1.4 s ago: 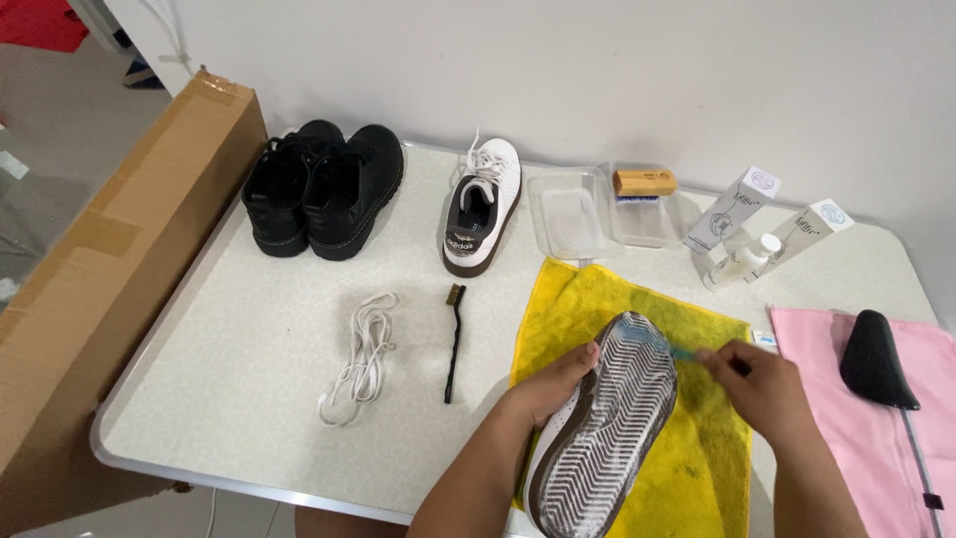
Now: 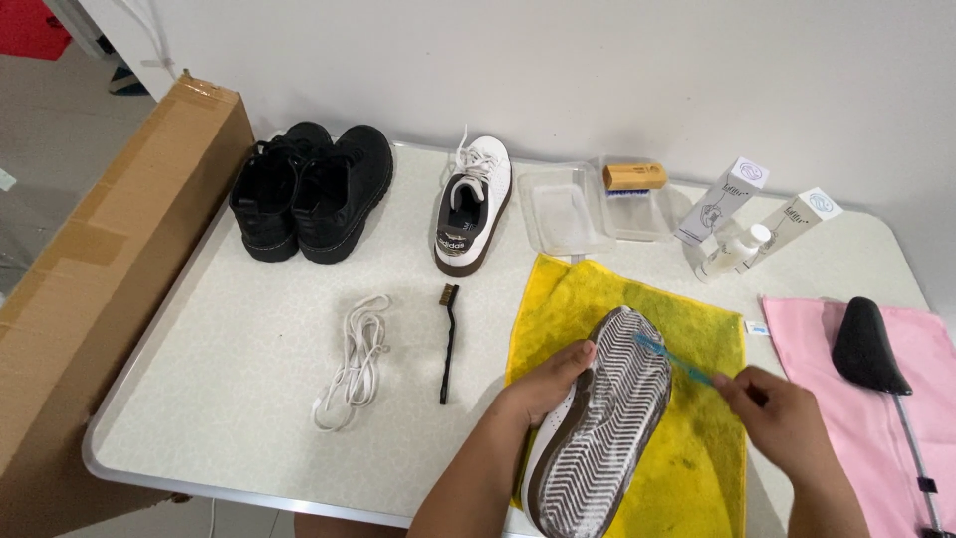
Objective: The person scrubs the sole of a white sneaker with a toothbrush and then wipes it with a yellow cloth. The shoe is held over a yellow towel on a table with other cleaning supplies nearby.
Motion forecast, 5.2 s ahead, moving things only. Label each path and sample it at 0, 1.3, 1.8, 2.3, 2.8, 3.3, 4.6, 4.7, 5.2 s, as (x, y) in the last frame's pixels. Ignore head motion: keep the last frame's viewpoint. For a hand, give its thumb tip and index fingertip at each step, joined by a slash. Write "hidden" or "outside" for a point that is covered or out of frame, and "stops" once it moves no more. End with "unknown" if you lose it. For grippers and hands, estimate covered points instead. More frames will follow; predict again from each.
blue toothbrush: (693, 371) (684, 397) (670, 414) (655, 443) (658, 450) (661, 464) (678, 492) (661, 536) (665, 494)
right hand: (718, 382)/(734, 411) (714, 406)/(728, 430) (700, 432)/(711, 450) (684, 459)/(704, 484) (686, 467)/(715, 503) (686, 476)/(711, 507) (713, 496)/(716, 512) (687, 533)/outside (695, 497)/(699, 507)

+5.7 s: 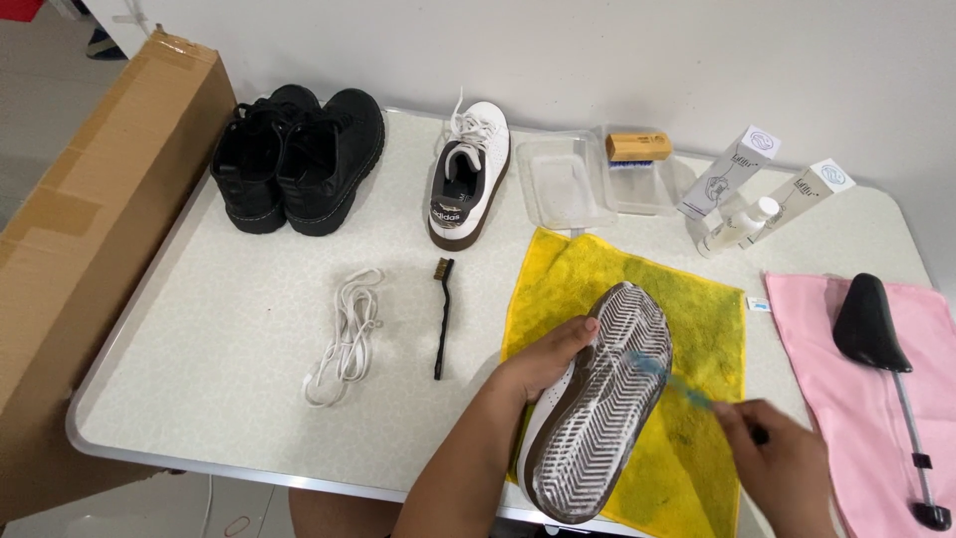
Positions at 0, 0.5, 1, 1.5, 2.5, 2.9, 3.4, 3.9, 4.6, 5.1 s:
white sneaker with soapy brown herringbone sole: (597, 403) (599, 403) (598, 403) (597, 404) (601, 385) (603, 391) (603, 389) (600, 394) (582, 388) (571, 381)
blue toothbrush: (689, 392) (675, 381) (663, 394) (670, 336) (642, 384) (673, 336) (677, 323) (689, 313) (688, 309) (679, 308)
left hand: (597, 314)/(614, 330) (596, 316)/(610, 329) (596, 314)/(613, 330) (594, 314)/(610, 330) (602, 314)/(616, 325) (599, 315)/(613, 334) (598, 315)/(615, 335) (597, 316)/(620, 337) (576, 317)/(594, 338) (566, 312)/(587, 329)
right hand: (720, 409)/(727, 422) (707, 396)/(717, 414) (693, 412)/(704, 426) (694, 317)/(701, 329) (652, 338)/(663, 350) (704, 302)/(705, 314) (701, 297)/(704, 309) (706, 287)/(693, 313) (714, 285)/(691, 313) (710, 281)/(688, 309)

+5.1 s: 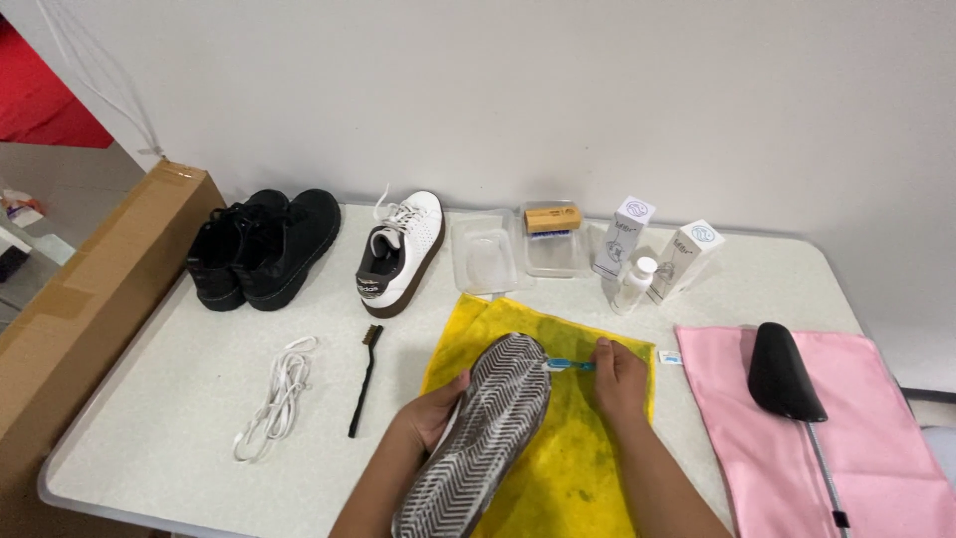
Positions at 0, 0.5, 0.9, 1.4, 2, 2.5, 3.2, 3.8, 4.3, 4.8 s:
blue toothbrush: (583, 366) (582, 364) (587, 366) (589, 367) (588, 363) (586, 359) (567, 389) (584, 361) (583, 376) (581, 402)
left hand: (469, 373)/(500, 389) (464, 370)/(501, 387) (468, 372)/(504, 385) (472, 379)/(502, 392) (481, 376)/(522, 389) (487, 379)/(524, 392) (480, 380)/(522, 396) (478, 379)/(523, 395) (487, 375)/(523, 394) (480, 378)/(525, 393)
right hand: (605, 339)/(593, 367) (606, 339)/(594, 368) (609, 339)/(596, 367) (610, 337)/(595, 366) (604, 338)/(608, 369) (610, 341)/(618, 369) (584, 360)/(605, 390) (607, 346)/(624, 383) (605, 367)/(622, 397) (617, 382)/(625, 413)

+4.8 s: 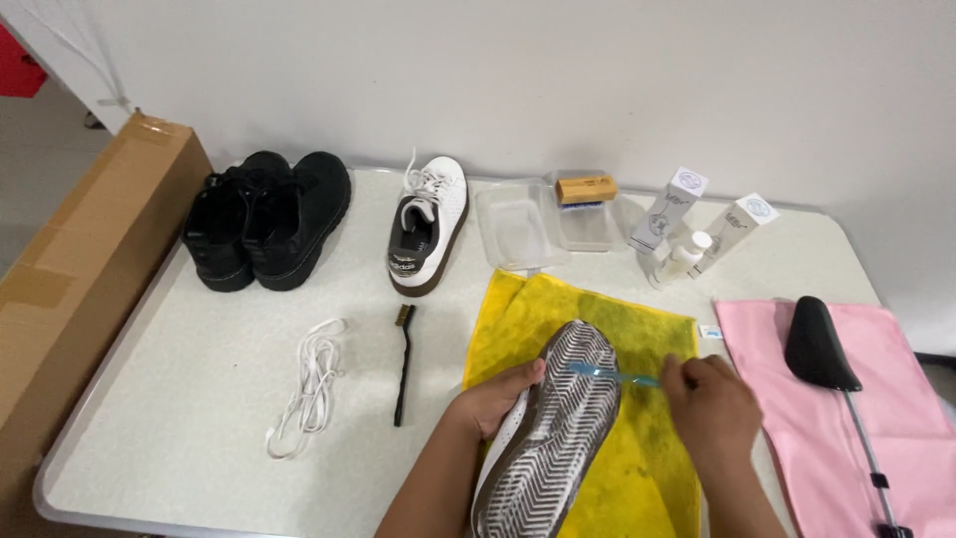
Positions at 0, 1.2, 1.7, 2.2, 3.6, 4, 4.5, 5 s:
blue toothbrush: (630, 378) (621, 386) (601, 395) (613, 403) (637, 350) (633, 364) (657, 376) (614, 478)
right hand: (672, 358)/(676, 387) (644, 361)/(674, 392) (627, 366)/(651, 389) (636, 370)/(661, 384) (651, 334)/(667, 355) (649, 343)/(664, 361) (681, 358)/(705, 393) (645, 443)/(671, 471)

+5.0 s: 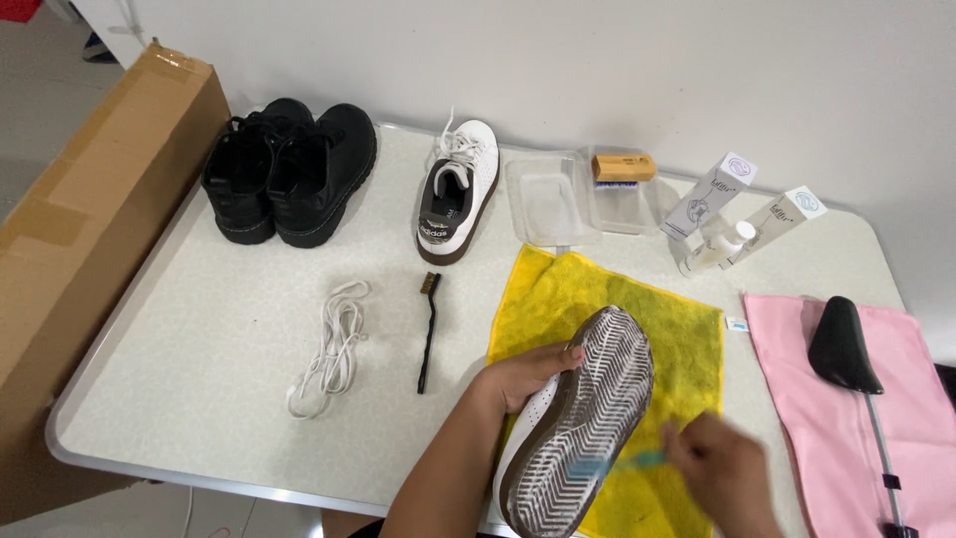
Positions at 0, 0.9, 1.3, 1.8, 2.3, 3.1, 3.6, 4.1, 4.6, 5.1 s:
blue toothbrush: (632, 460) (611, 504) (603, 488) (658, 394) (648, 389) (663, 384) (670, 376) (652, 328) (643, 327) (642, 325)
right hand: (666, 429)/(690, 458) (652, 473)/(677, 509) (643, 460)/(672, 498) (702, 378)/(715, 417) (688, 373)/(707, 410) (701, 372)/(717, 407) (693, 349)/(720, 377) (682, 311)/(689, 339) (672, 309)/(684, 329) (669, 310)/(677, 329)

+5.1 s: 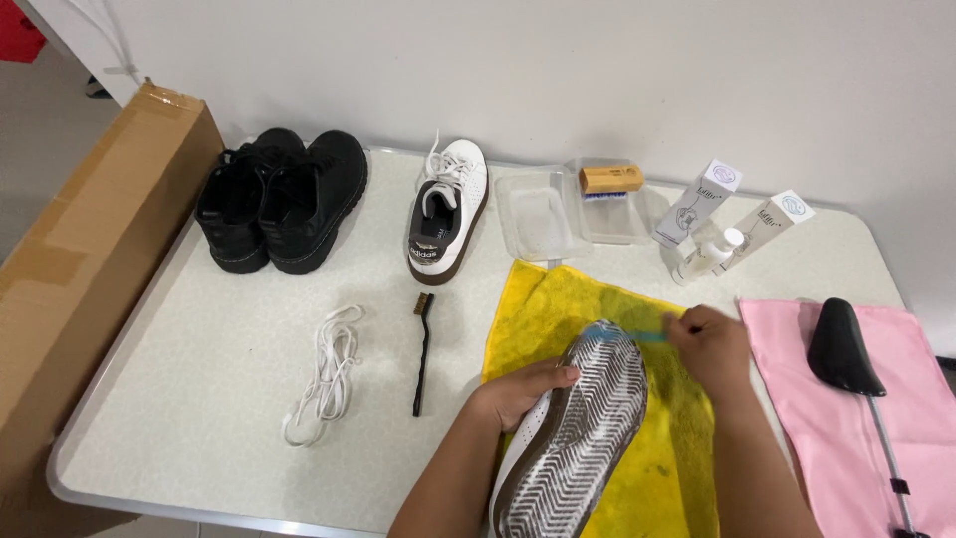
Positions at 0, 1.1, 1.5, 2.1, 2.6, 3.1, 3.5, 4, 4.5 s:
white sneaker with soapy brown herringbone sole: (571, 435) (571, 437) (573, 436) (574, 437) (574, 444) (576, 443) (576, 441) (574, 426) (580, 415)
blue toothbrush: (639, 335) (666, 357) (657, 340) (684, 393) (703, 402) (619, 525) outside (694, 409) (664, 264)
right hand: (665, 318)/(675, 337) (688, 351)/(690, 373) (679, 336)/(682, 356) (703, 380)/(724, 414) (744, 399)/(770, 443) (666, 496)/(694, 536) (649, 518)/outside (728, 410)/(710, 426) (684, 297)/(688, 284)

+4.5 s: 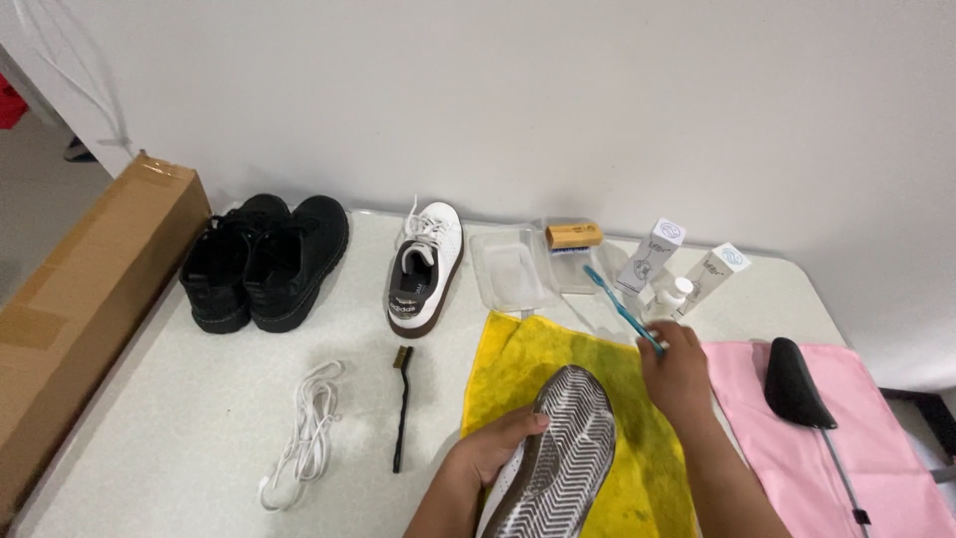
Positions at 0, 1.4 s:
blue toothbrush: (623, 311) (607, 276)
right hand: (643, 341)/(646, 328) (668, 361)/(680, 346)

